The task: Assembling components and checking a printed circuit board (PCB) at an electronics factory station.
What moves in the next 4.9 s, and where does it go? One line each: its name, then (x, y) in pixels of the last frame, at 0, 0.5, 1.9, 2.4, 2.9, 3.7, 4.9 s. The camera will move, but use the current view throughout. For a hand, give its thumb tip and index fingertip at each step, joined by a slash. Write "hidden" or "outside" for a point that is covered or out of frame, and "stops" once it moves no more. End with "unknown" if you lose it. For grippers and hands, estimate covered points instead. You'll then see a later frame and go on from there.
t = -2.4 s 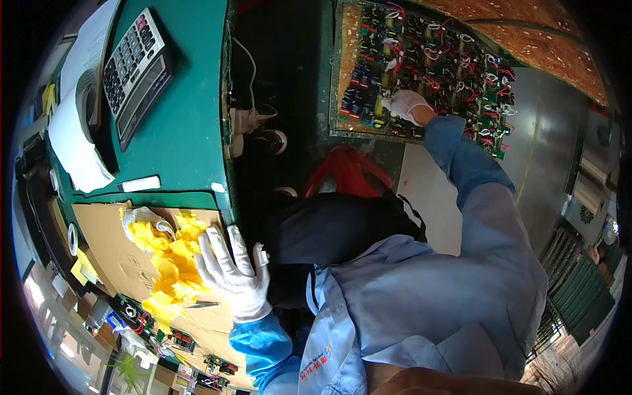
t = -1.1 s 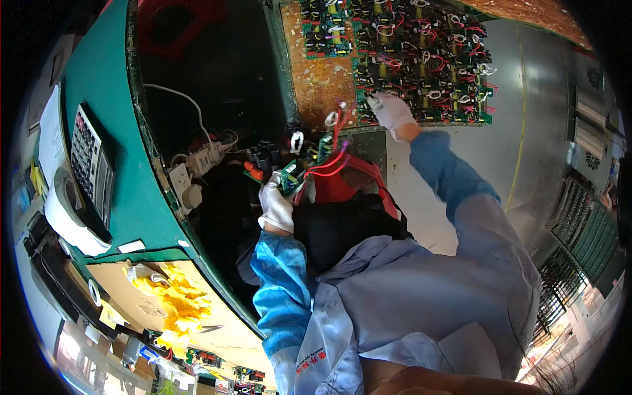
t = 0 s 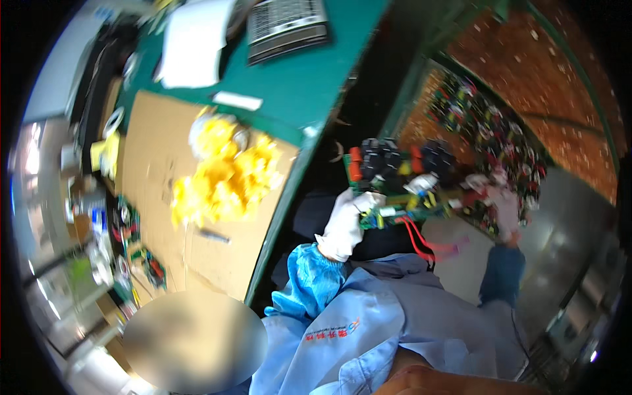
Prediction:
green circuit board with white label: (427, 178) (256, 170) (197, 244) (198, 240) (223, 261) (224, 258) (227, 256)
green circuit board with yellow tape: (378, 185) (210, 269) (222, 287) (220, 288) (209, 310) (214, 308) (214, 307)
green circuit board panel with red wires: (476, 202) (220, 161) (127, 197) (127, 197) (127, 197) hidden hidden
flat metal scraper blade: hidden hidden (219, 220) (198, 230) (241, 270) (235, 250) (222, 252)
left hand: (375, 197)/(379, 191) (212, 298)/(206, 276) (253, 306)/(271, 296) (241, 283)/(216, 274) (230, 344)/(214, 339) (247, 281)/(229, 280) (251, 279)/(226, 274)
right hand: (490, 194)/(486, 192) (375, 12)/outside (223, 214)/(208, 202) (197, 240)/(185, 228) (246, 275)/(228, 278) (238, 265)/(230, 261) (228, 265)/(216, 245)

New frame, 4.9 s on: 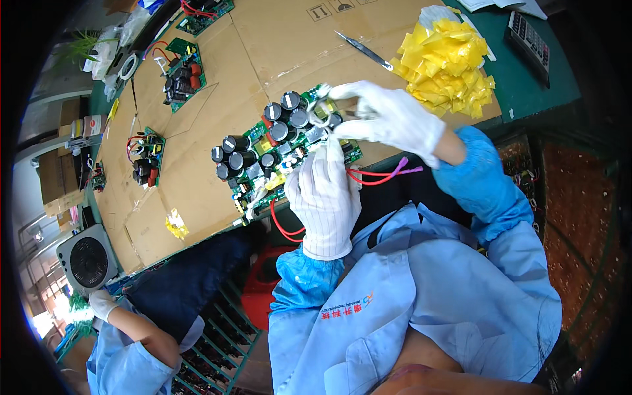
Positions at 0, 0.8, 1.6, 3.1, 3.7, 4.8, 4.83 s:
green circuit board with white label: (308, 123) (309, 124) (310, 128) (326, 130) stops
flat metal scraper blade: (348, 114) hidden hidden hidden (361, 126) (335, 138) (333, 138)
left hand: (351, 169)/(340, 140) (349, 169)/(349, 150) (354, 167)/(358, 156) (312, 136)/(308, 122) (312, 137)/(314, 128) (311, 134)/(297, 103) (310, 137)/(303, 107)
right hand: (345, 132)/(340, 100) (385, 156)/(362, 135) (369, 149)/(329, 144) (376, 141)/(350, 131) (366, 138)/(361, 116) (376, 131)/(340, 133) (376, 131)/(343, 131)

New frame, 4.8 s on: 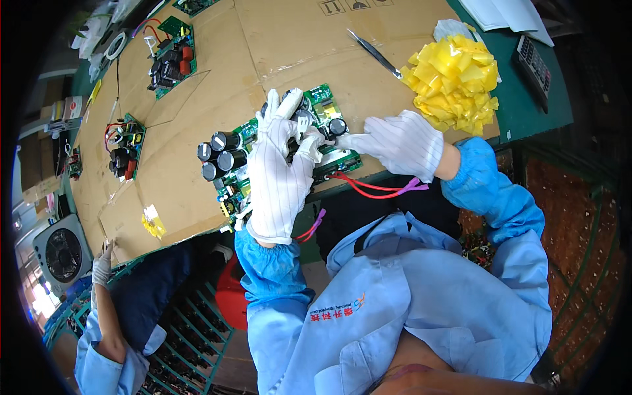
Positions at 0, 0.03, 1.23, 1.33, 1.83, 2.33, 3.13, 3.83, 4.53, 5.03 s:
green circuit board with yellow tape: (231, 172) (230, 172) (274, 169) (274, 169) (275, 169) (278, 167) (277, 169) (276, 168) (252, 174) (252, 174)
flat metal scraper blade: (331, 143) (330, 143) hidden hidden (342, 108) (346, 114) (345, 115) (339, 116) (414, 119) (476, 128)
left hand: (310, 139)/(298, 103) (308, 142)/(303, 107) (313, 97)/(306, 97) (311, 96)/(305, 96) (311, 87)/(299, 87) (321, 101)/(304, 92) (318, 100)/(303, 93) (318, 100)/(302, 93) (281, 56)/(283, 49) (197, 185)/(182, 161)
right hand: (374, 139)/(337, 138) (375, 139)/(341, 136) (364, 119)/(336, 109) (362, 118)/(334, 108) (356, 112)/(338, 100) (352, 120)/(336, 107) (352, 121)/(337, 107) (355, 118)/(336, 107) (487, 94)/(480, 71) (479, 136)/(481, 97)

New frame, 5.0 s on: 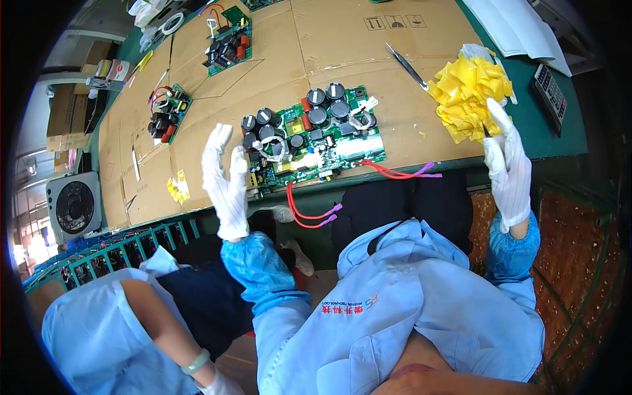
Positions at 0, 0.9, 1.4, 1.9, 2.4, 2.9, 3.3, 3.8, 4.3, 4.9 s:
green circuit board with white label: (343, 126) (343, 126) (362, 99) (339, 97) (325, 108) (331, 105) (325, 116) (315, 136) (325, 125) (294, 103)
green circuit board with yellow tape: (278, 148) (278, 148) (327, 155) (334, 160) (389, 141) (396, 137) (391, 133) (379, 134) (381, 110) (332, 41)
flat metal scraper blade: (488, 133) (440, 175) (440, 176) (447, 176) (465, 168) (459, 171) (429, 180) (390, 190) (381, 148) (317, 49)
left hand: (237, 150)/(227, 128) (324, 213)/(297, 189) (311, 180)/(299, 151) (318, 158)/(307, 141) (373, 195)/(361, 160) (343, 166)/(340, 137) (344, 143)/(338, 117) (346, 186)/(344, 140) (351, 162)/(334, 116) (330, 125)/(298, 95)
right hand: (490, 141)/(493, 107) (424, 183)/(432, 148) (421, 181)/(430, 150) (429, 180)/(435, 154) (447, 168)/(462, 140) (443, 171)/(454, 143) (430, 187)/(422, 157) (395, 185)/(378, 150) (383, 140)/(376, 94) (309, 57)/(343, 31)

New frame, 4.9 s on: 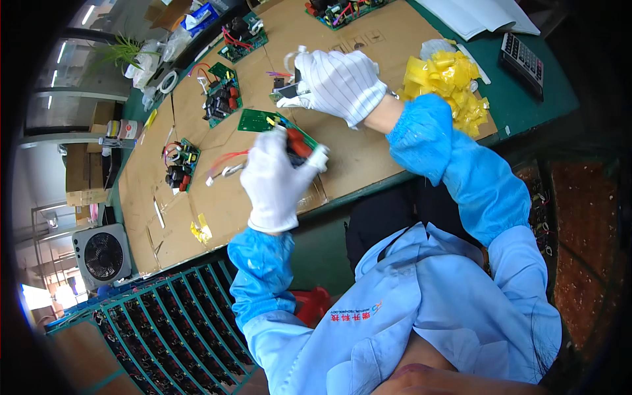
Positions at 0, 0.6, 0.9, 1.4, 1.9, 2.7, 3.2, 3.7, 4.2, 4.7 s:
green circuit board with white label: (284, 140) (303, 176) (305, 178) (302, 178) (300, 178) (297, 175) stops
green circuit board with yellow tape: (301, 79) (290, 101) (304, 101) stops
flat metal scraper blade: (288, 91) (304, 115) (357, 81) (348, 94) (391, 142) (355, 152) (351, 178) (337, 189) (344, 181) (336, 193)
metal tweezers: hidden hidden hidden (370, 117) (366, 133) (338, 160) (338, 177) (334, 183) (336, 178) (333, 185)
left hand: (317, 153)/(284, 133) (311, 205)/(300, 184) (298, 201)/(292, 182) (297, 201)/(293, 183) (307, 198)/(302, 183) (307, 196)/(304, 179) (299, 194)/(300, 177) stops
right hand: (283, 99)/(307, 69) (303, 113)/(285, 87) (361, 83)/(359, 68) (353, 102)/(353, 85) (375, 133)/(349, 131) (339, 177)/(330, 163) (337, 191)/(318, 182) (340, 192)/(321, 184) (346, 180)/(322, 178) (340, 186)/(319, 180)

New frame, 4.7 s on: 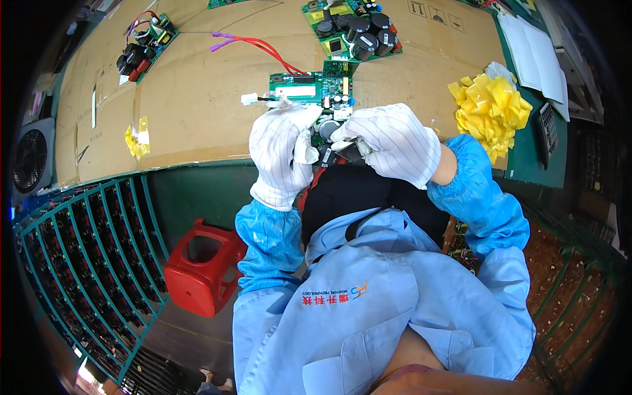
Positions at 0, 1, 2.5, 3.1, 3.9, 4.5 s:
flat metal scraper blade: (352, 152) (371, 148) (382, 128) (338, 169) (395, 152) (326, 163)
metal tweezers: (352, 141) (359, 136) (367, 117) (371, 128) (376, 144) hidden
right hand: (357, 145)/(341, 128) (369, 149)/(350, 126) (348, 135)/(349, 123) (349, 159)/(332, 142) (363, 152)/(358, 135) (342, 155)/(327, 143)

